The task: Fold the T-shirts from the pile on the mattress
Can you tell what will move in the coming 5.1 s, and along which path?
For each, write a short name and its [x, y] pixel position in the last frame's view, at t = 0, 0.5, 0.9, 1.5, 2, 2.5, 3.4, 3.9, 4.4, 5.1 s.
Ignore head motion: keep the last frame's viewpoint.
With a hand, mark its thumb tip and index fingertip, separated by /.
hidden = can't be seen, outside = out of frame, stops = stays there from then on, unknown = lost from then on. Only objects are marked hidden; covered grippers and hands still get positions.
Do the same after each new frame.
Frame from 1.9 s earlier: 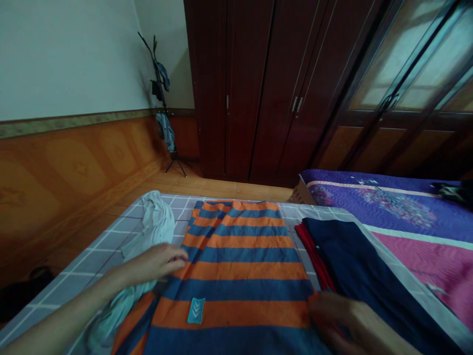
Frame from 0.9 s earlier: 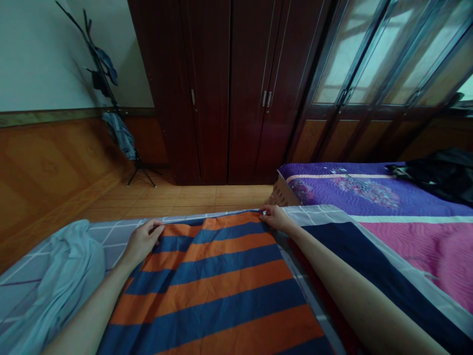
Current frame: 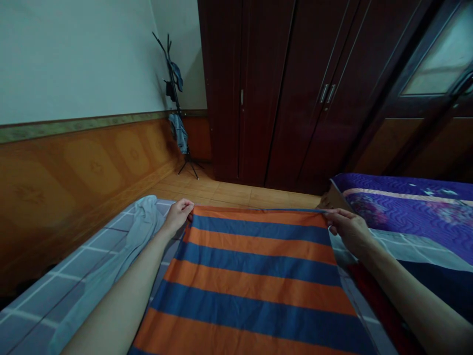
orange and blue striped T-shirt: [251, 311] [249, 315] [248, 317] [250, 319] [249, 320] [252, 314] [251, 309] [242, 324] [243, 352] outside
left hand: [195, 206]/[194, 207] [192, 215]/[192, 216] [193, 214]/[192, 217] [192, 213]/[189, 217] [190, 211]/[190, 213] [190, 212]/[191, 213] [200, 218]/[195, 206] [175, 237]/[173, 241] [169, 302]/[173, 278] outside/[158, 346]
right hand: [324, 214]/[326, 217] [323, 217]/[325, 219] [331, 220]/[331, 218] [317, 226]/[318, 229] [313, 222]/[315, 224] [312, 221]/[315, 223] [287, 240]/[287, 221] [287, 236]/[289, 220] [292, 294]/[289, 265] [309, 320]/[309, 287]

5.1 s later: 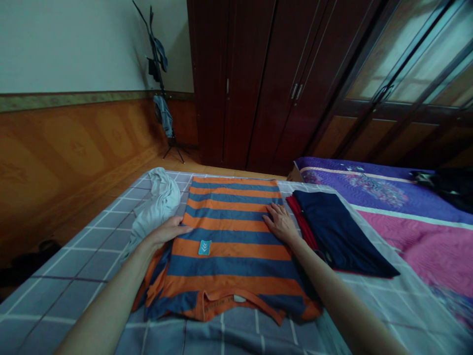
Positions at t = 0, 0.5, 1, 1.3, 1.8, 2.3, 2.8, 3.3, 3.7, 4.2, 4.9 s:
orange and blue striped T-shirt: [231, 232] [229, 231] [229, 231] [229, 231] [232, 227] [235, 225] [234, 231] [234, 226] [234, 226] [235, 222] [235, 222]
left hand: [194, 227]/[197, 222] [191, 229]/[196, 222] [181, 234]/[181, 228] [211, 318]/[215, 321] [208, 314]/[218, 295] [218, 286]/[215, 294] [215, 336]/[208, 343] [157, 247]/[160, 239] [155, 245]/[163, 235] [169, 237]/[173, 237] [161, 244]/[152, 254]
right hand: [265, 216]/[267, 207] [267, 219]/[269, 210] [305, 329]/[285, 297] [293, 273]/[288, 281] [283, 264]/[279, 268] [283, 262]/[277, 264] [294, 322]/[288, 325] [257, 298]/[243, 280] [176, 305]/[164, 271] [182, 308]/[167, 273] [182, 311]/[166, 277]

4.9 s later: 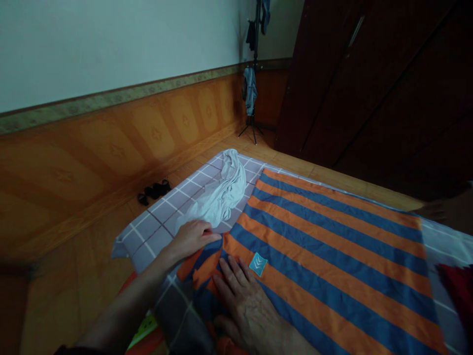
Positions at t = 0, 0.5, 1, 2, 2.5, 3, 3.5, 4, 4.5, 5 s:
orange and blue striped T-shirt: [312, 264] [312, 264] [312, 264] [304, 266] [302, 269] [304, 266] [306, 262] [309, 275] [287, 266] [282, 262]
left hand: [217, 236]/[208, 240] [208, 247]/[209, 241] [232, 284]/[242, 268] [198, 285]/[205, 289] [205, 274]/[207, 280] [231, 236]/[234, 240] [220, 309]/[217, 297] [233, 297]/[243, 277] [302, 353]/[346, 343] outside
right hand: [218, 326]/[213, 276] [205, 335]/[201, 286] [211, 324]/[196, 296] [235, 246]/[238, 254] [239, 246]/[241, 253] [246, 248]/[246, 256] [242, 245]/[245, 250] [249, 262]/[248, 256] outside outside

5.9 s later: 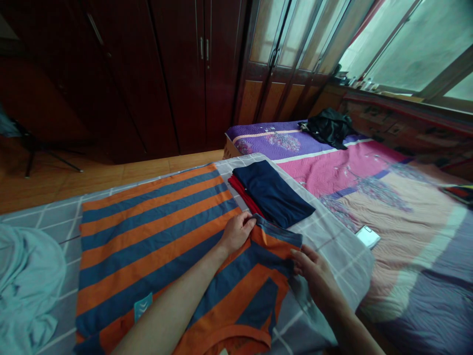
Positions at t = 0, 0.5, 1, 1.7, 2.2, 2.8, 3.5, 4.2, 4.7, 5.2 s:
orange and blue striped T-shirt: [170, 264] [170, 262] [172, 265] [172, 266] [173, 265] [172, 263] [173, 264] [173, 264] [184, 262] [182, 267]
left hand: [255, 219]/[256, 224] [245, 219]/[251, 220] [240, 227]/[242, 225] [234, 237]/[243, 224] [235, 235]/[243, 217] [257, 250]/[257, 224] [254, 251]/[260, 228] [216, 249]/[220, 217] outside outside
right hand: [289, 250]/[284, 249] [264, 283]/[254, 279] [281, 283]/[271, 274] [280, 288]/[270, 281] [268, 284]/[261, 284] [270, 309]/[262, 305] [274, 301]/[261, 289] [279, 323]/[259, 315] [273, 308]/[251, 297] [264, 292]/[251, 286]

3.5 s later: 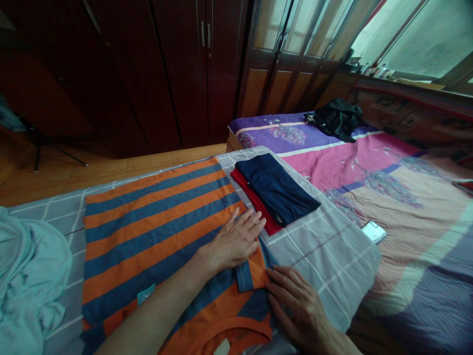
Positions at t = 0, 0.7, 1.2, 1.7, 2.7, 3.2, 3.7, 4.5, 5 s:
orange and blue striped T-shirt: [174, 256] [174, 256] [185, 256] [182, 262] [181, 273] [180, 275] [179, 277] [181, 225] [182, 226]
left hand: [257, 246]/[263, 223] [218, 244]/[222, 211] outside outside outside unknown
right hand: [277, 296]/[264, 284] [281, 317]/[261, 308] [275, 302]/[254, 291] [267, 286]/[253, 280] [278, 281]/[259, 287] unknown

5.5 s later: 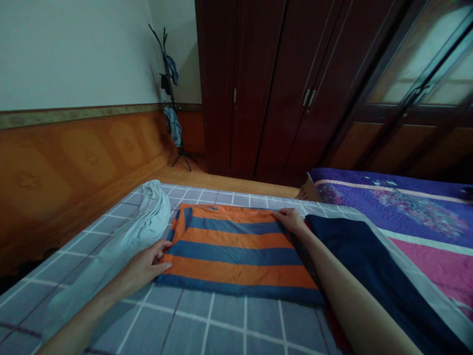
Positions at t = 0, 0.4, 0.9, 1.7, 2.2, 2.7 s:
orange and blue striped T-shirt: [235, 248] [230, 249] [227, 251] [218, 248] stops
left hand: [171, 261]/[173, 248] [166, 268]/[171, 251] [163, 273]/[171, 264] [208, 265]/[213, 239] stops
right hand: [273, 212]/[275, 218] [282, 217]/[284, 218] [269, 260]/[269, 239] [268, 265]/[278, 242] [253, 253]/[258, 233] [213, 251]/[213, 231]

